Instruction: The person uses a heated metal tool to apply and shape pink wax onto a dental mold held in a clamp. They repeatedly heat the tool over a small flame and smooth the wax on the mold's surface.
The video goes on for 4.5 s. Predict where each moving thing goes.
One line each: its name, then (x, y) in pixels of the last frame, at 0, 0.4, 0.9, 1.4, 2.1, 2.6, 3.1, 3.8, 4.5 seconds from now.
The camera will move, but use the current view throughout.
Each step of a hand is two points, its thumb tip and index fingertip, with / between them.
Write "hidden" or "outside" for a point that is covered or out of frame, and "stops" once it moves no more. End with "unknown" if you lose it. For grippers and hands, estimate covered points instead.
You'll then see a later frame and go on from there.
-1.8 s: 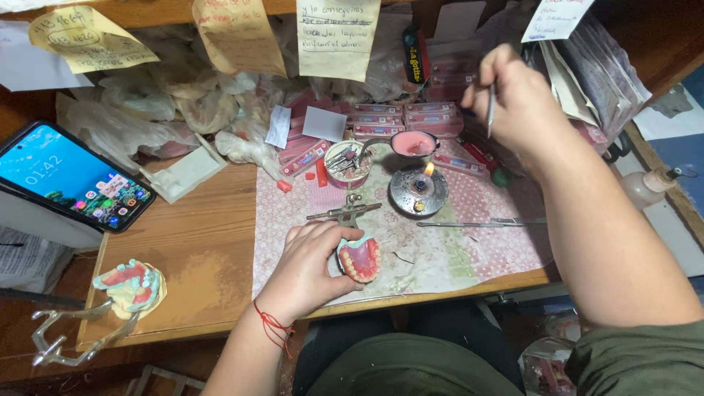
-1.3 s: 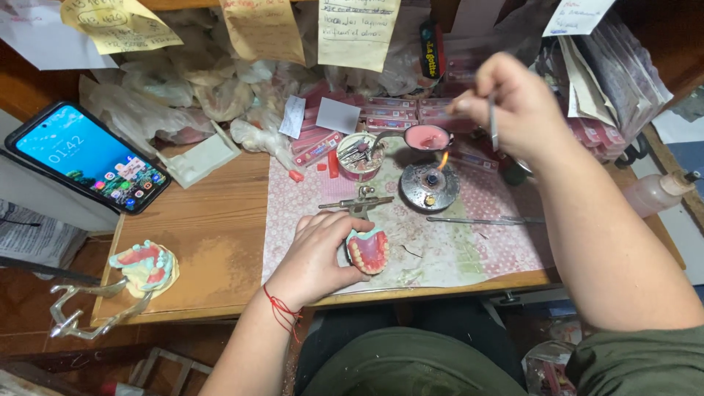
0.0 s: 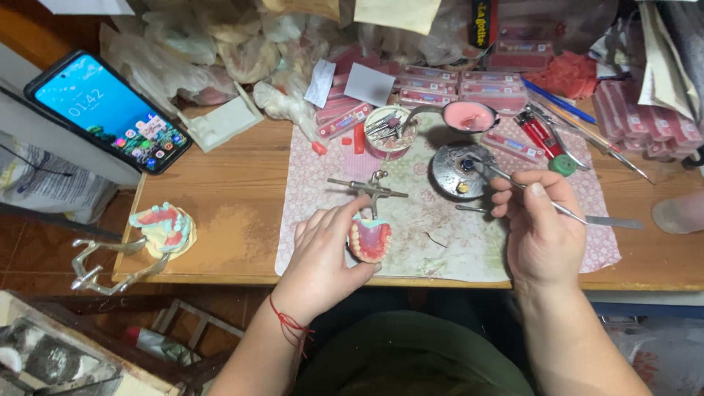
slim metal wax carving tool: (528, 191) (525, 189) (523, 202) (440, 277) stops
left hand: (372, 268)/(368, 204) (385, 268)/(364, 210) (380, 267)/(363, 208) (375, 264)/(361, 203) (379, 261)/(363, 205) (378, 262)/(366, 208) (378, 261)/(366, 207) (388, 253)/(360, 206) (387, 250)/(363, 210)
right hand: (530, 185)/(520, 179) (531, 184)/(517, 176) (525, 200)/(507, 179) (410, 275)/(431, 279) (406, 276)/(424, 278) (408, 269)/(424, 274) stops

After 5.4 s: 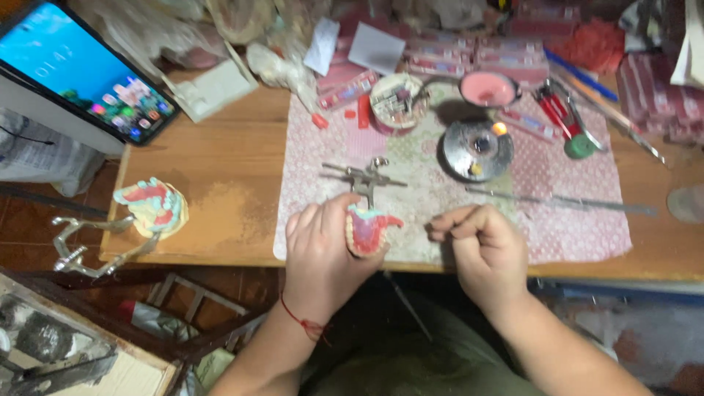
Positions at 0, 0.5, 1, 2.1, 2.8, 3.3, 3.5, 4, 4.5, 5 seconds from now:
pink wax denture mold on a metal clamp: (366, 224) (366, 222) (363, 223) (363, 222) (362, 223) (351, 221) (348, 219) (348, 220) (366, 232) (376, 230)
slim metal wax carving tool: (409, 306) hidden hidden hidden hidden (638, 263) (597, 214) (528, 210) (537, 223) (537, 223)
left hand: (382, 232)/(358, 200) (379, 248)/(355, 197) (378, 243)/(357, 200) (381, 244)/(355, 201) (375, 248)/(352, 200) (372, 249)/(340, 202) (373, 245)/(335, 200) (369, 238)/(335, 199) (380, 247)/(356, 210) (384, 228)/(376, 208)
right hand: (460, 220)/(457, 242) (396, 217)/(391, 212) (406, 214)/(400, 212) (449, 335)/(440, 337) (381, 314)/(368, 308) (604, 321)/(613, 206) (584, 259)/(596, 189) (545, 211)/(542, 217) (443, 242)/(444, 235) (385, 225)/(400, 236)

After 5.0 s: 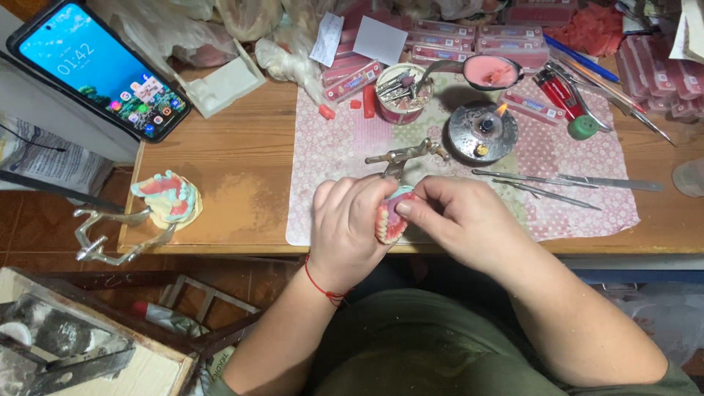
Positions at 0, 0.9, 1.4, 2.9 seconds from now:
pink wax denture mold on a metal clamp: (394, 207) (385, 201) (383, 200) (368, 190)
left hand: (401, 206)/(394, 184) (391, 218)/(381, 178) (393, 222)/(376, 174) (393, 222)/(364, 167)
right hand: (401, 204)/(416, 215) (410, 206)/(425, 220) (411, 208)/(419, 220) (526, 142)/(524, 143)

